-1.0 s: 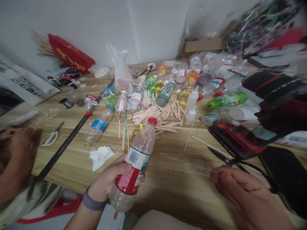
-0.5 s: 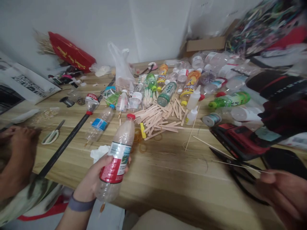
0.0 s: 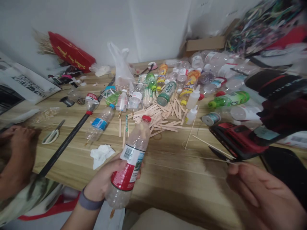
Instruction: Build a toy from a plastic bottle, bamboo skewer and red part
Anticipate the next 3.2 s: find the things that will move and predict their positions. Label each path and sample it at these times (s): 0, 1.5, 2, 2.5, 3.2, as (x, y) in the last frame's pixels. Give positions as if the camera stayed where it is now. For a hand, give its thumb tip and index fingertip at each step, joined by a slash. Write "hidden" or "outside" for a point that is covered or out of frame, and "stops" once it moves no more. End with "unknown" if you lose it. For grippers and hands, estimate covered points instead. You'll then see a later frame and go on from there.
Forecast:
clear plastic bottle with red label and red cap: (129, 164) (131, 165) (133, 167) (138, 173) (132, 166)
thin translucent string: hidden (205, 169) hidden hidden (190, 164)
left hand: (128, 162)/(137, 160) (129, 165)/(138, 160) (131, 167)/(140, 162) (136, 177)/(146, 170) (130, 163)/(139, 161)

